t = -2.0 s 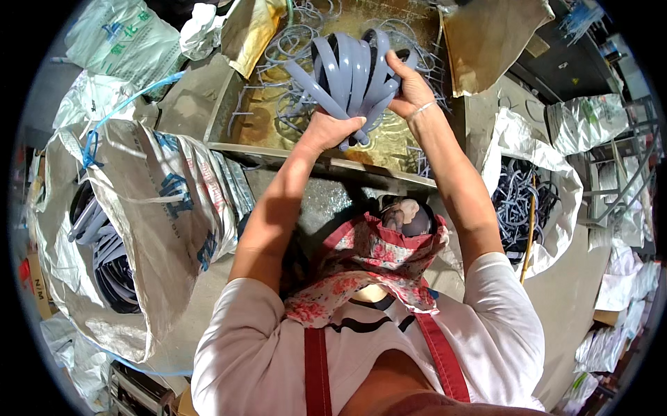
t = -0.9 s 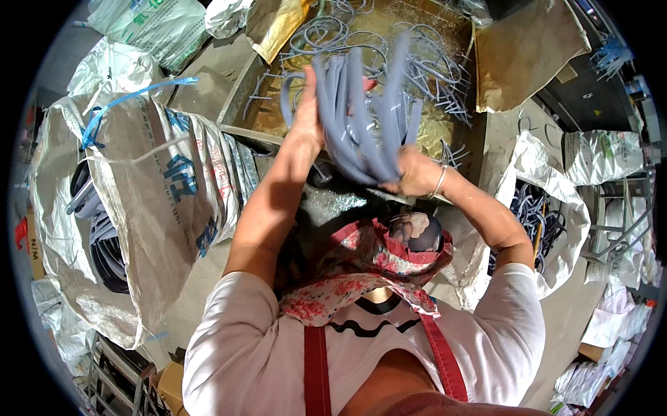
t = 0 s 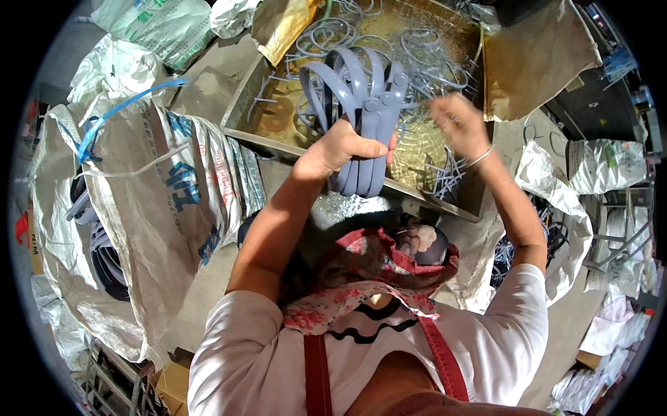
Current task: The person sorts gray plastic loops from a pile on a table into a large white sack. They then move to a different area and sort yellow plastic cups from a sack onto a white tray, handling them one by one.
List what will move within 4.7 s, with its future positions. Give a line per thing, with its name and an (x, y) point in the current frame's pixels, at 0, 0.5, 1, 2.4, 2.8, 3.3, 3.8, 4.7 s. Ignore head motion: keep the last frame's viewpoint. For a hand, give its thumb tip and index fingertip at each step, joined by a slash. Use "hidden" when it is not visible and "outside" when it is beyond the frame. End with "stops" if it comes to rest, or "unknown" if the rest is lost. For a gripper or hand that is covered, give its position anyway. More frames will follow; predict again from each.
bundle of gray plastic straps: (357, 116) (380, 149) (350, 132) (333, 152) (222, 210) (107, 266) hidden hidden
left hand: (386, 151)/(395, 131) (398, 187)/(410, 166) (331, 145)/(362, 119) (301, 155)/(345, 114) unknown
right hand: (436, 121)/(428, 112) (386, 99)/(377, 90) (457, 82)/(414, 85) (362, 152)/(352, 144) (410, 28)/outside (125, 268)/(128, 268) (114, 293)/(103, 272) (386, 164)/(387, 162)

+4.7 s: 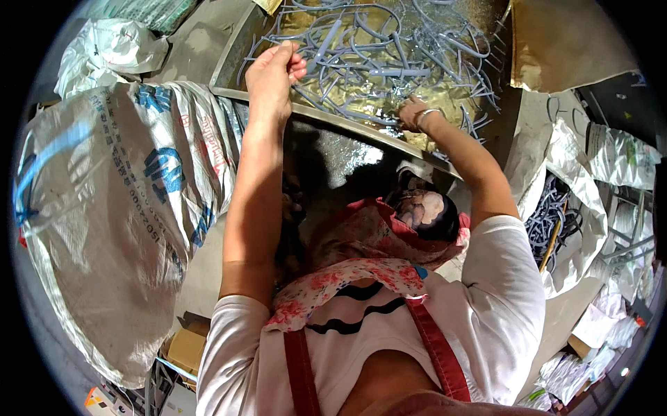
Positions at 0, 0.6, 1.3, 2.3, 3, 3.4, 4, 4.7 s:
bundle of gray plastic straps: hidden (402, 41) (279, 39) (232, 44) (313, 30) (326, 43) (334, 56) (332, 44)
left hand: (286, 43)/(297, 47) (353, 43)/(349, 38) (254, 20)/(278, 30) (227, 24)/(228, 28) (339, 30)/(337, 25) (329, 24)/(337, 20) (322, 26)/(328, 28) (340, 22)/(340, 32)
right hand: (400, 119)/(402, 117) (444, 43)/(447, 22) (419, 80)/(418, 69) (316, 85)/(335, 88) (506, 52)/(491, 70) (441, 13)/(416, 25) (362, 95)/(368, 87) (446, 24)/(456, 24)

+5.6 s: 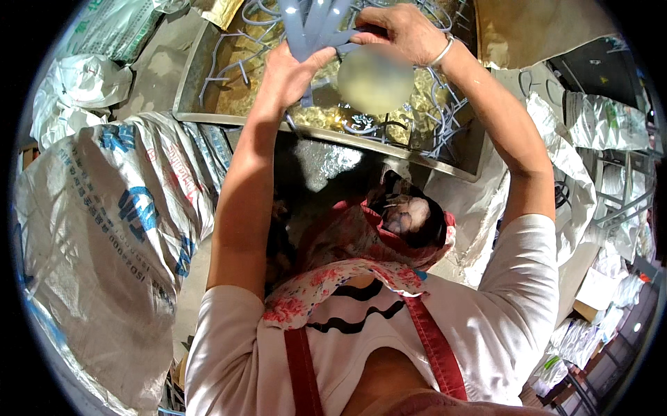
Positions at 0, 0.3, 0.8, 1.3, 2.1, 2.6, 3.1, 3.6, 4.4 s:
bundle of gray plastic straps: (313, 31) (266, 53) (261, 51) (289, 52) (303, 40) (282, 53) (236, 59) (294, 39) (274, 57)
left hand: (331, 53)/(319, 39) (283, 44)/(281, 46) (277, 47)/(277, 47) (294, 36)/(293, 38) (324, 53)/(320, 38) (273, 32)/(272, 31) (227, 38)/(231, 34) (322, 52)/(316, 36) (223, 36)/(234, 35)
right hand: (355, 39)/(361, 30) (382, 38)/(387, 43) (446, 51)/(431, 69) (401, 20)/(396, 33) (398, 53)/(413, 43) (410, 87)/(406, 75) (397, 66)/(397, 81) (353, 47)/(355, 23) (358, 90)/(368, 82)

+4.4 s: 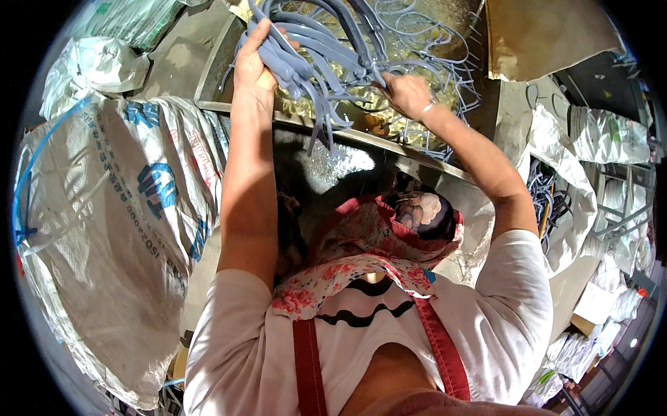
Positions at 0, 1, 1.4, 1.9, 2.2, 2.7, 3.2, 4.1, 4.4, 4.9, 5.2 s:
bundle of gray plastic straps: (307, 52) (275, 40) (304, 26) (372, 57) (354, 70) (322, 92) hidden hidden (40, 299) (56, 212) (55, 205)
large white woven sack with blue print: (123, 231) (123, 231) (123, 231) (123, 231) (123, 231) (123, 231) (123, 231) (123, 231) (118, 215) (121, 208) (119, 202)
left hand: (263, 25)/(272, 26) (298, 25)/(278, 18) (341, 44)/(327, 31) (388, 105)/(384, 78) (286, 38)/(326, 46) (298, 75)/(330, 46) unknown
right hand: (381, 91)/(390, 86) (393, 104)/(391, 93) (555, 184)/(586, 160) (432, 19)/(416, 24) (372, 138)/(377, 113) (367, 177)/(360, 164) (354, 173)/(259, 155) unknown

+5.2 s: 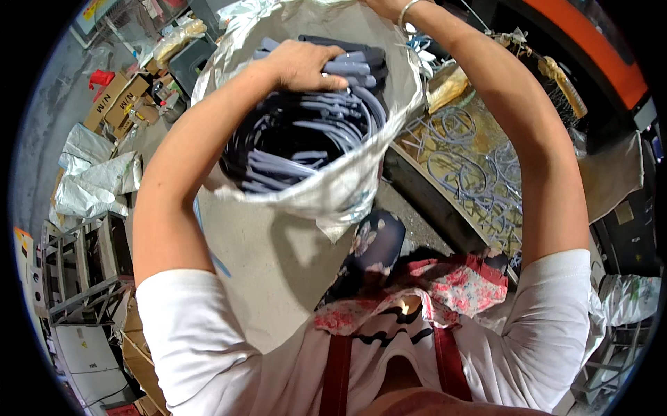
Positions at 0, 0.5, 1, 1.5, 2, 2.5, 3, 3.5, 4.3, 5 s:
bundle of gray plastic straps: hidden hidden hidden hidden (466, 163) (479, 171) (475, 137) (447, 133) (485, 162) (453, 146)
large white woven sack with blue print: (311, 125) (328, 138) stops
left hand: (346, 84)/(342, 53) (342, 65)/(342, 23) (530, 100)/(529, 93) (433, 130)/(440, 139) (471, 160)/(471, 174) (461, 133)/(469, 146) (496, 154)/(489, 156) (463, 123)/(461, 129) (493, 166)/(494, 161) (471, 135)/(466, 141)
right hand: outside (475, 24)/(479, 27) (521, 145)/(522, 143) (444, 191)/(443, 188) (472, 184)/(478, 183) (491, 206)/(497, 197) (532, 189)/(543, 190) (458, 200)/(465, 194) (533, 178)/(530, 183) (527, 197)/(530, 198)

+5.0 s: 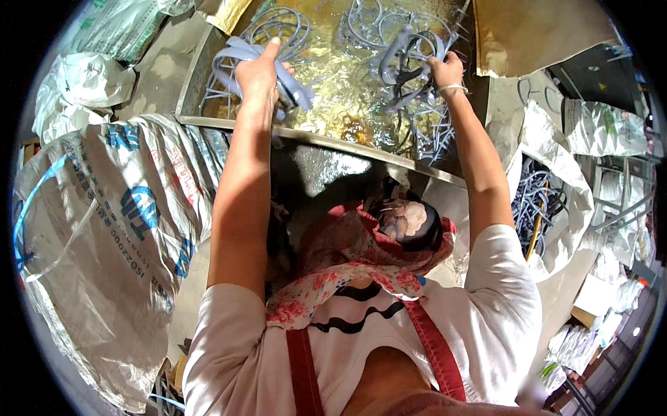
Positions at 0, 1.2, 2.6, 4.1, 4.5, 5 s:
bundle of gray plastic straps: (261, 71) (309, 64) (260, 43) (272, 52) (254, 66) (277, 71)
left hand: (279, 37)/(278, 48) (310, 50)/(310, 48) (278, 53)/(270, 45) (288, 43)/(285, 37) (241, 39)/(245, 41) (290, 44)/(290, 37)
right hand: (426, 59)/(431, 56) (405, 50)/(393, 42) (308, 16)/(321, 16) (378, 7)/(378, 10) (369, 32)/(364, 41) (291, 34)/(294, 34)

